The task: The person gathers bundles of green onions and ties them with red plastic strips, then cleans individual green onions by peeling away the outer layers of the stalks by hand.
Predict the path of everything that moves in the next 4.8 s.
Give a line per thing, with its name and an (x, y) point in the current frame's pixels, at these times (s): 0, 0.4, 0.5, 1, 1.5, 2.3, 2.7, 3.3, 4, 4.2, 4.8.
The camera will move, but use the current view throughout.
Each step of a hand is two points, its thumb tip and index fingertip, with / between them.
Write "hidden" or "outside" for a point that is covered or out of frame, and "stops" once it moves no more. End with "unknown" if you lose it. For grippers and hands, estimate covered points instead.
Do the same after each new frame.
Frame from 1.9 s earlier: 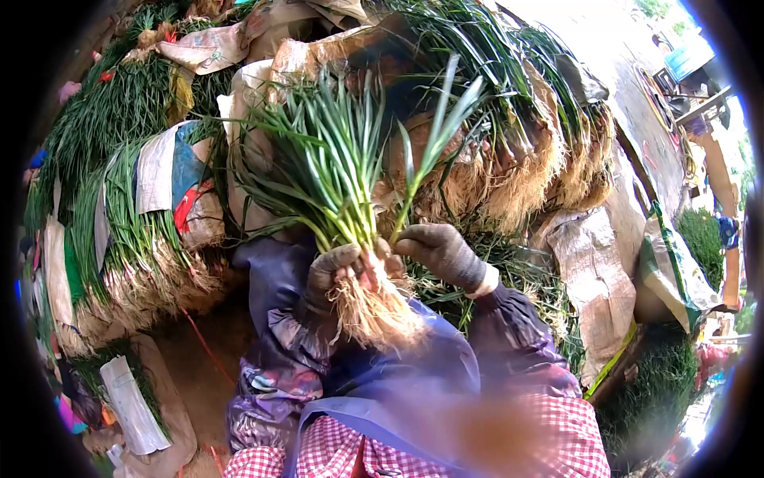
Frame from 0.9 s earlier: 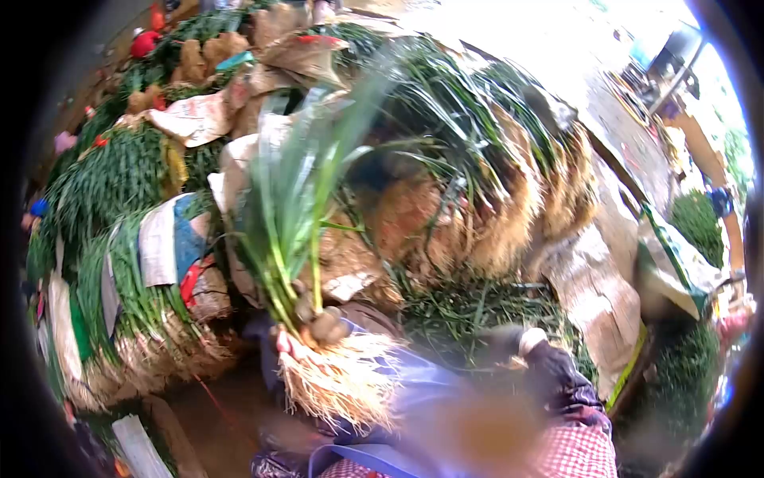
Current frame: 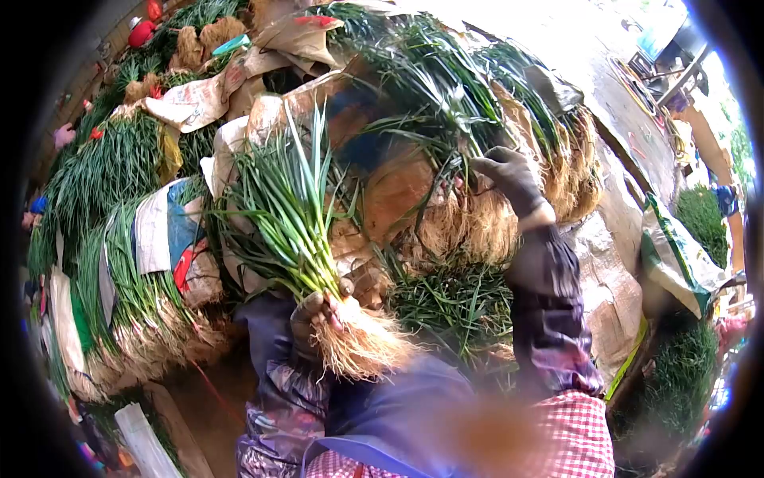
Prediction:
large bunch of green onions: (310, 263) (315, 273) (315, 273) (321, 275) (317, 271) (322, 279) (319, 274) (315, 273) (322, 274) (317, 276) (300, 287)
single green onion: (468, 149) (366, 237) (371, 245) (354, 240) (354, 238) hidden hidden hidden hidden hidden hidden
left hand: (309, 300)/(327, 306) (323, 299)/(341, 307) (319, 300)/(339, 310) (313, 301)/(337, 313) (311, 296)/(325, 310) (310, 306)/(322, 320) (308, 304)/(324, 313) (305, 300)/(325, 305) (313, 300)/(340, 298) (313, 299)/(340, 295) (283, 305)/(316, 292)
right hand: (473, 162)/(477, 164) (373, 262)/(375, 255) (376, 244)/(370, 246) (359, 227)/(353, 236) (454, 264)/(467, 261) (359, 248)/(353, 253) (401, 271)/(403, 268) (479, 162)/(482, 164) (364, 287)/(369, 279) (415, 243)/(420, 238) (425, 287)/(426, 280)

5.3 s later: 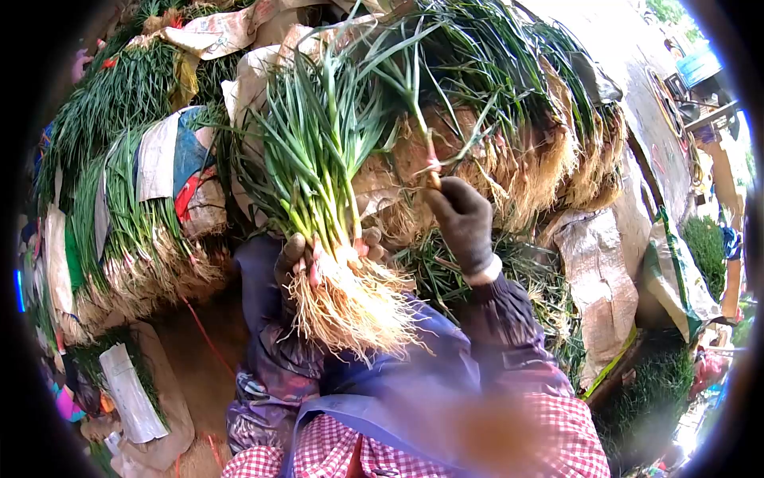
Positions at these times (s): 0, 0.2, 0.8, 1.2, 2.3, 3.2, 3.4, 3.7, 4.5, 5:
large bunch of green onions: (325, 215) (328, 215) (322, 225) (315, 224) (330, 210) (335, 214) stops
single green onion: (423, 129) (395, 180) (371, 198) (357, 197) hidden hidden hidden hidden hidden hidden
single green onion: hidden hidden hidden hidden hidden hidden (489, 116) (427, 147) (374, 192) (374, 199)
left hand: (301, 232)/(344, 215) (299, 243)/(338, 233) (288, 245)/(346, 228) (280, 248)/(336, 229) (302, 245)/(357, 230) (312, 243)/(370, 231) (311, 242)/(369, 231) (308, 245)/(358, 246) (313, 244)/(356, 244) (317, 245)/(373, 234)
right hand: (422, 200)/(426, 194) (403, 257)/(401, 253) (416, 190)/(410, 190) (399, 233)/(396, 238) (495, 164)/(498, 160) (501, 139)/(507, 139) (477, 133)/(490, 132) (424, 207)/(437, 198) (384, 186)/(380, 194) (459, 211)/(461, 214)

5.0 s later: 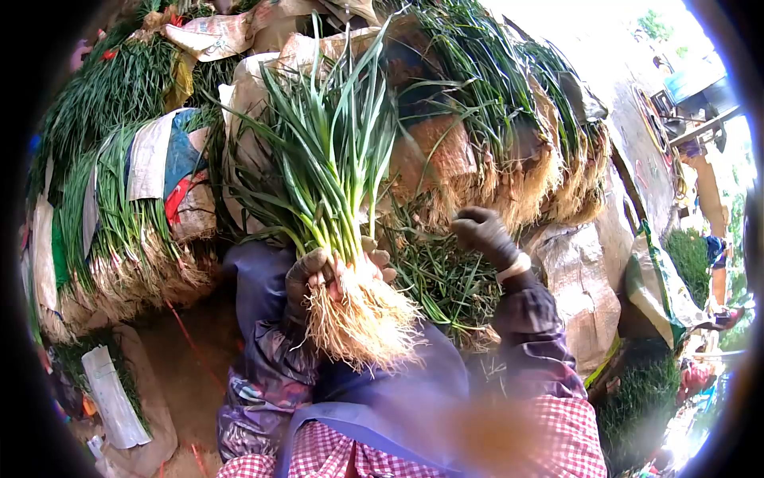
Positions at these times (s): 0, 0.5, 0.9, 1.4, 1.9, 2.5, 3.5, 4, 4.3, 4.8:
large bunch of green onions: (337, 225) (338, 226) (333, 226) (336, 226) (339, 233) (315, 228) (346, 233) (343, 233) (344, 239) (353, 235)
left hand: (317, 252)/(369, 243) (310, 247)/(363, 242) (313, 251)/(364, 244) (313, 250)/(360, 248) (317, 252)/(330, 277) (286, 259)/(308, 276) (311, 250)/(336, 260) (350, 272)/(370, 288) (354, 276)/(364, 293) (376, 270)/(388, 288)
right hand: (449, 224)/(450, 226) (460, 176)/(457, 180) (479, 198)/(483, 196) (492, 169)/(485, 168) (395, 230)/(398, 222) (410, 297)/(405, 301) (364, 305)/(370, 250) (358, 225)/(346, 211) (412, 190)/(416, 170) (395, 252)/(387, 236)

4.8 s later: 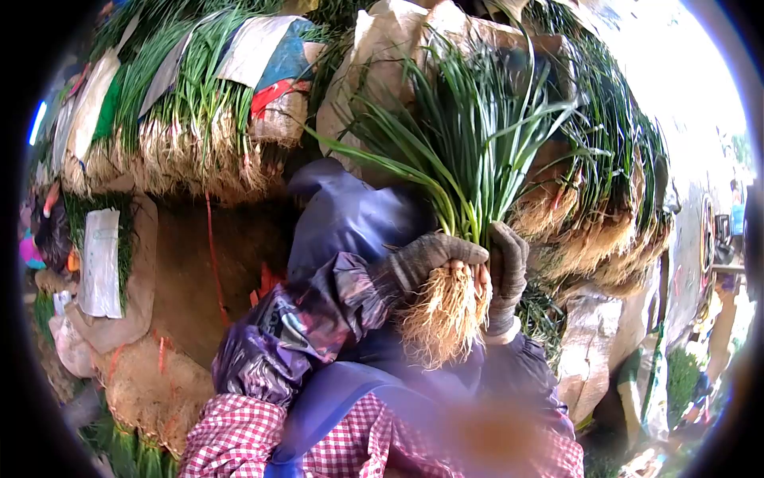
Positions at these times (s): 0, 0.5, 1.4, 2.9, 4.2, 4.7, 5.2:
large bunch of green onions: (468, 209) (433, 212) (367, 193) (367, 207) (93, 279) (94, 309) (83, 325)
left hand: (481, 252)/(484, 273) (448, 257)/(452, 271) (360, 388)/(482, 297) (361, 352)/(400, 245) (92, 387)/(87, 249) (102, 418)/(73, 285) (82, 352)/(72, 285)
right hand: (492, 243)/(497, 226) (443, 130)/(446, 126) (436, 355)/(413, 279) (363, 162)/(374, 154) (474, 255)/(478, 240) (331, 123)/(325, 116) (509, 252)/(505, 246)

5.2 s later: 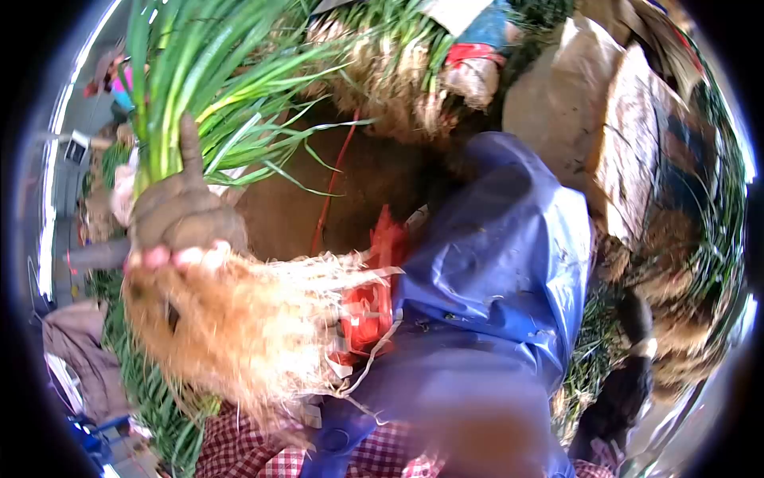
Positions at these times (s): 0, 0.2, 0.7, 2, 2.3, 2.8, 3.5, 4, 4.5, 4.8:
large bunch of green onions: (181, 161) (201, 180) (287, 171) (324, 184) stops
small bunch of green onions: hidden hidden hidden hidden hidden (685, 268) (654, 295) (663, 287) (669, 230) (650, 253)
single green onion: hidden hidden hidden hidden hidden hidden hidden hidden (714, 253) (669, 250)
left hand: (164, 189)/(197, 108) (261, 184)/(247, 163) (367, 250)/(357, 238) (349, 217)/(345, 216) (366, 148)/(364, 141) (655, 305)/(652, 293) (635, 302)/(615, 324) (641, 299)/(617, 321) (670, 260)/(657, 287) (642, 281)/(634, 293)
right hand: (619, 302)/(618, 295) (591, 326)/(591, 321) (481, 219)/(484, 216) (567, 329)/(571, 332) (623, 332)/(626, 332) (660, 289)/(664, 293) (630, 307)/(632, 307) (654, 299)/(652, 299) (692, 266)/(689, 269) (666, 297)/(662, 291)

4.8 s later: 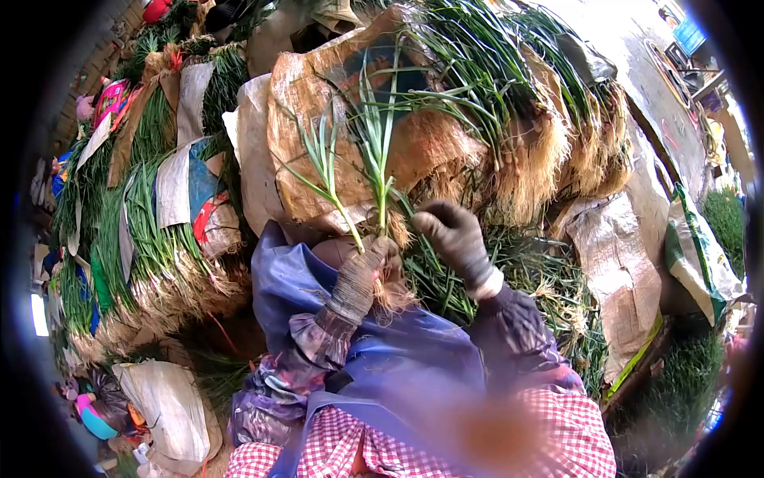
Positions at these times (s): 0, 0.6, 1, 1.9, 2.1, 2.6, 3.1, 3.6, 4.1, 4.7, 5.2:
small bunch of green onions: (365, 215) (391, 245) (391, 244) (359, 209) (375, 200) (327, 225) (350, 215) (354, 220) (356, 228) (338, 229) (362, 234)
single green onion: (381, 185) (418, 210) (405, 215) hidden hidden hidden hidden hidden hidden hidden hidden
single green onion: hidden hidden hidden hidden hidden (454, 146) (378, 187) (384, 199) (387, 216) (347, 210) hidden
left hand: (385, 237)/(394, 249) (392, 277)/(401, 311) (398, 277)/(410, 304) (400, 223)/(423, 235) (397, 216)/(404, 227) (354, 232)/(375, 233) (362, 227)/(381, 239) (362, 241)/(380, 248) (364, 252)/(379, 266) (370, 251)/(374, 244) (383, 253)/(394, 261)
right hand: (410, 221)/(412, 216) (466, 182)/(454, 186) (381, 230)/(387, 194) (474, 176)/(487, 173) (417, 228)/(423, 219) (459, 191)/(464, 188) (406, 220)/(398, 217) (391, 223)/(393, 213) (394, 246)/(403, 246) (397, 202)/(404, 199) (401, 217)/(399, 216)

